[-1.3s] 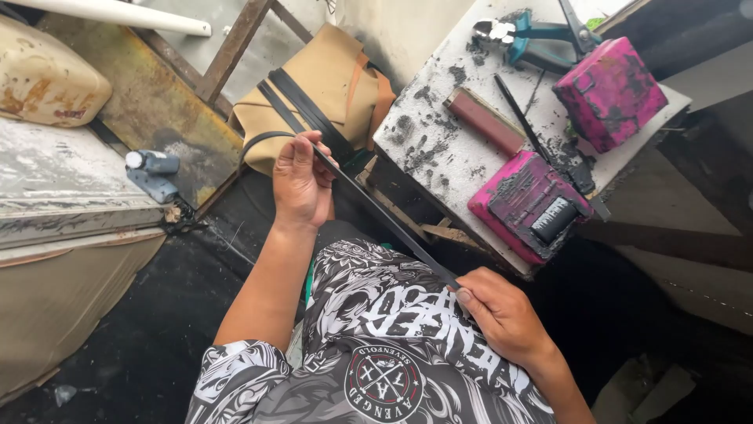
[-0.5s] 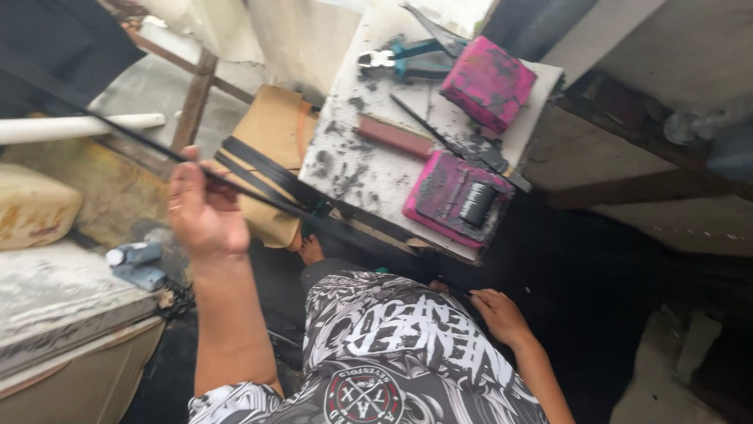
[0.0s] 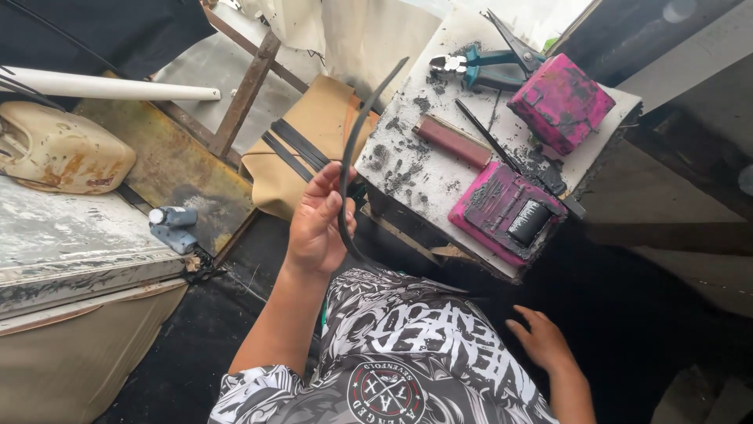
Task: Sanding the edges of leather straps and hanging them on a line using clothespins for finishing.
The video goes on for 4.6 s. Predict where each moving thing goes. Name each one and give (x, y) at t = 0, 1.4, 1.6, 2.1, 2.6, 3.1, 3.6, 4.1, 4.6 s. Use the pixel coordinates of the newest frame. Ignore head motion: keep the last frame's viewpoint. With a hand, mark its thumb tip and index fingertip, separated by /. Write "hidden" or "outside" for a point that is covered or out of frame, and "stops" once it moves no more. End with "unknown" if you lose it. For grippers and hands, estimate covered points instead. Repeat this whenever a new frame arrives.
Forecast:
long black leather strap: (345, 218) (386, 214) (392, 212) (400, 219) (388, 213) (394, 209) (387, 196) (385, 195) (369, 210)
reddish-brown sandpaper block: (454, 141) (459, 108) (455, 196) (419, 238) (407, 272) (412, 243) (408, 247) (406, 244) (421, 265)
left hand: (338, 196)/(338, 167) (376, 217)/(380, 193) (382, 224)/(383, 197) (393, 240)/(392, 210) (389, 249)/(380, 212) (395, 262)/(387, 212) (387, 248)/(377, 199) (386, 240)/(375, 192) (366, 203)/(355, 152)
right hand: (510, 321)/(515, 307) (456, 143)/(467, 113) (460, 219)/(458, 182) (435, 247)/(423, 222) (406, 293)/(415, 256) (409, 261)/(420, 229) (403, 277)/(415, 242) (398, 273)/(411, 236) (418, 298)/(428, 256)

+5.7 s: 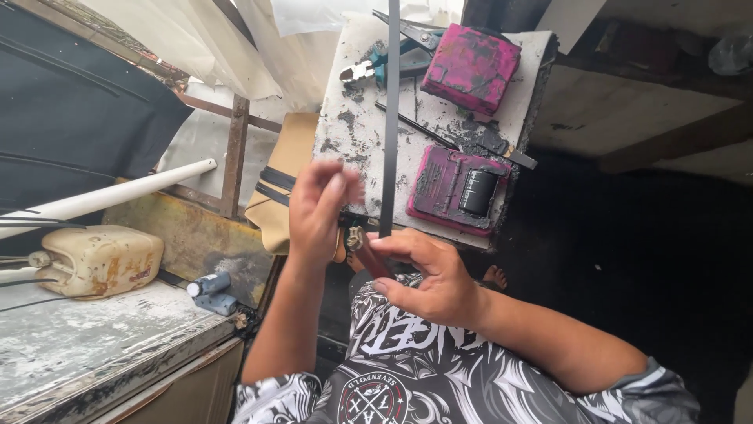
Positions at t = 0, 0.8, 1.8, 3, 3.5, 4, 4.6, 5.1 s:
long black leather strap: (389, 165) (380, 200) (380, 182) (343, 188) (352, 189) (361, 188) (363, 181) (342, 170)
reddish-brown sandpaper block: (371, 258) (414, 239) (390, 258) (402, 266) (404, 260) (394, 251) (393, 257) (389, 279)
left hand: (336, 181)/(339, 165) (372, 279)/(368, 239) (383, 281)/(375, 238) (361, 256)/(337, 201) (370, 248)/(356, 213) (381, 266)/(368, 229) (387, 258)/(365, 206) (369, 243)/(344, 193)
right hand: (373, 285)/(373, 241) (417, 261)/(422, 220) (380, 273)/(390, 236) (400, 288)/(404, 241) (411, 276)/(409, 237) (392, 270)/(394, 230) (389, 281)/(392, 246) (389, 298)/(389, 266)

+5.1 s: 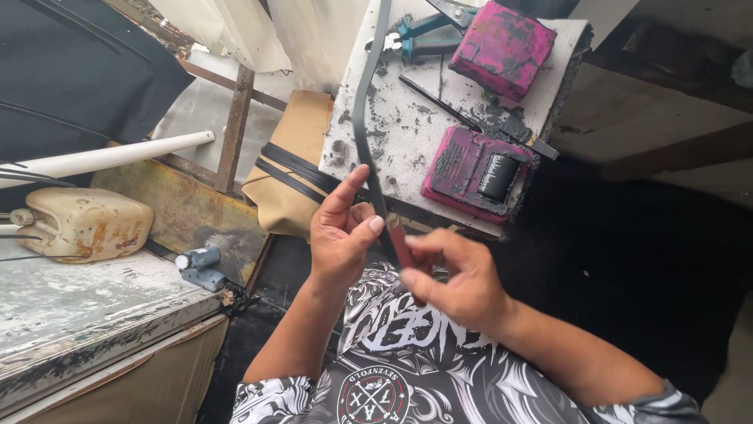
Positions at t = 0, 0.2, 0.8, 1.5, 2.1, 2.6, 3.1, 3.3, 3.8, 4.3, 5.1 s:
long black leather strap: (361, 141) (378, 140) (359, 143) (365, 154) (355, 167) (402, 142) (385, 125) (385, 145) (398, 153) (405, 163) (393, 159)
reddish-brown sandpaper block: (404, 256) (405, 223) (430, 271) (434, 272) (425, 303) (429, 324) (422, 292) (416, 302) (413, 266) (412, 231) (400, 278)
left hand: (382, 219)/(360, 166) (392, 226)/(372, 171) (366, 176)/(344, 128) (355, 187)/(362, 169) (361, 218)/(348, 179) (395, 167)/(387, 86) (377, 105)/(377, 50) (375, 152)/(385, 114) (378, 147)/(365, 105) (387, 275)/(381, 260) (384, 265)/(375, 222)
right hand: (402, 276)/(404, 242) (404, 257)/(407, 223) (446, 294)/(424, 252) (445, 292)/(436, 252) (439, 324)/(417, 275) (447, 346)/(422, 297) (439, 310)/(421, 261) (434, 321)/(411, 270) (427, 290)/(419, 231) (423, 241)/(422, 211) (393, 301)/(403, 260)

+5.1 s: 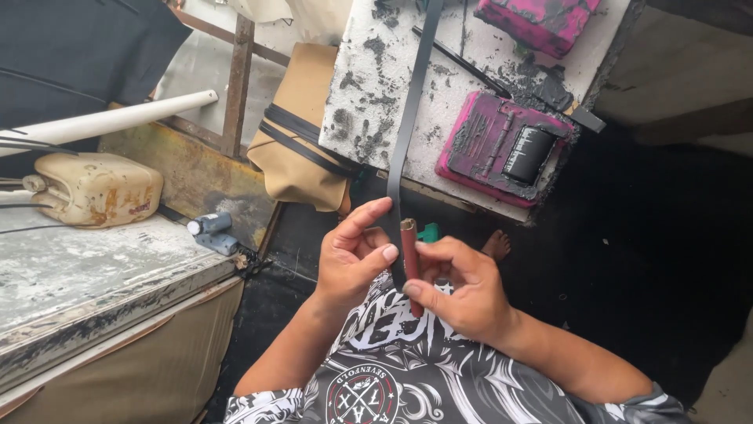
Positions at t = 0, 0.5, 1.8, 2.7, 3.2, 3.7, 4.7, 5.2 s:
long black leather strap: (406, 130) (396, 137) (411, 132) (385, 131) (392, 136) (390, 135) (397, 129) (391, 123)
reddish-brown sandpaper block: (412, 266) (396, 273) (404, 238) (406, 271) (377, 272) (399, 233) (392, 245) (389, 253)
left hand: (394, 250)/(385, 201) (385, 243)/(376, 193) (395, 242)/(391, 189) (366, 200)/(367, 149) (347, 187)/(360, 154) (368, 255)/(369, 230) (382, 236)/(379, 190) (379, 224)/(375, 178)
right hand: (404, 291)/(415, 246) (390, 295)/(401, 253) (388, 258)/(405, 218) (406, 298)/(410, 253) (382, 299)/(380, 257) (397, 257)/(409, 211) (376, 270)/(391, 230) (370, 278)/(387, 236)

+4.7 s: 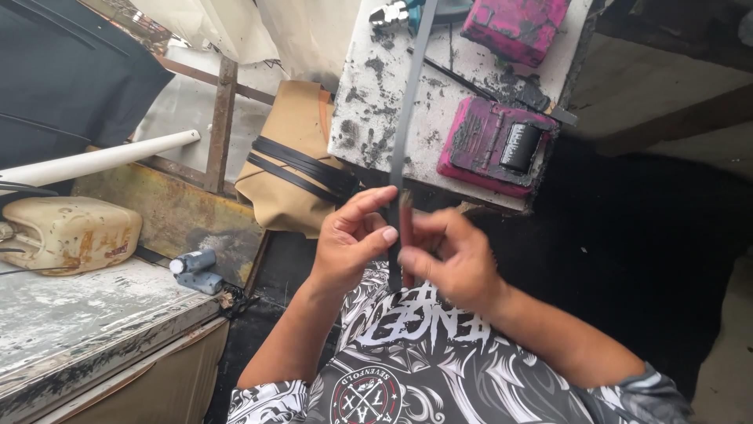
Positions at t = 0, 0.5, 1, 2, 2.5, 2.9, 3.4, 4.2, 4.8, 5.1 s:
long black leather strap: (402, 132) (397, 126) (374, 129) (405, 125) (414, 126) (406, 125) (409, 133) (407, 143) (407, 144) (416, 156)
reddish-brown sandpaper block: (406, 238) (405, 244) (428, 251) (426, 210) (414, 207) (401, 239) (406, 240) (407, 220) (423, 219) (420, 221)
left hand: (395, 232)/(389, 190) (391, 221)/(385, 179) (372, 182)/(364, 135) (383, 211)/(384, 174) (399, 221)/(394, 182) (389, 217)/(385, 180) (392, 227)/(390, 188) (388, 240)/(388, 198) (379, 236)/(383, 210) (389, 275)/(396, 244)
right hand: (393, 262)/(404, 225) (389, 269)/(402, 229) (427, 273)/(434, 226) (419, 231)/(428, 196) (400, 223)/(412, 192) (384, 259)/(398, 222) (386, 261)/(399, 227) (393, 238)/(406, 206) (422, 229)/(434, 200) (421, 232)/(431, 203)

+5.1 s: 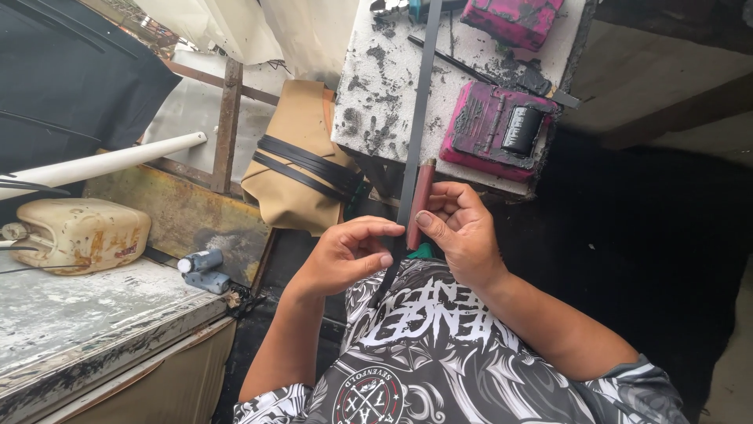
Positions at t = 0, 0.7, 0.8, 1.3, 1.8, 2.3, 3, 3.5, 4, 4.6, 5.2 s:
long black leather strap: (415, 141) (406, 138) (405, 137) (414, 139) (419, 147) (422, 158) (409, 156) (408, 144) (420, 140) (410, 137) (415, 122)
reddish-brown sandpaper block: (420, 205) (406, 223) (405, 237) (412, 226) (424, 196) (437, 192) (410, 240) (410, 241) (422, 216) (441, 189) (425, 211)
left hand: (391, 259)/(397, 229) (392, 220)/(388, 183) (390, 218)/(387, 182) (400, 221)/(397, 185) (408, 227)/(406, 185) (403, 265)/(407, 230) (398, 258)/(394, 211) (401, 236)/(394, 186) (410, 237)/(406, 187) (395, 231)/(397, 196) (410, 223)/(403, 170)
right hand: (422, 215)/(431, 188) (387, 242)/(400, 209) (385, 258)/(399, 222) (392, 248)/(406, 217) (408, 210)/(421, 182) (436, 202)/(446, 177) (396, 261)/(410, 225) (399, 263)/(410, 229) (403, 231)/(418, 201) (440, 199)/(449, 171) (414, 228)/(422, 195)

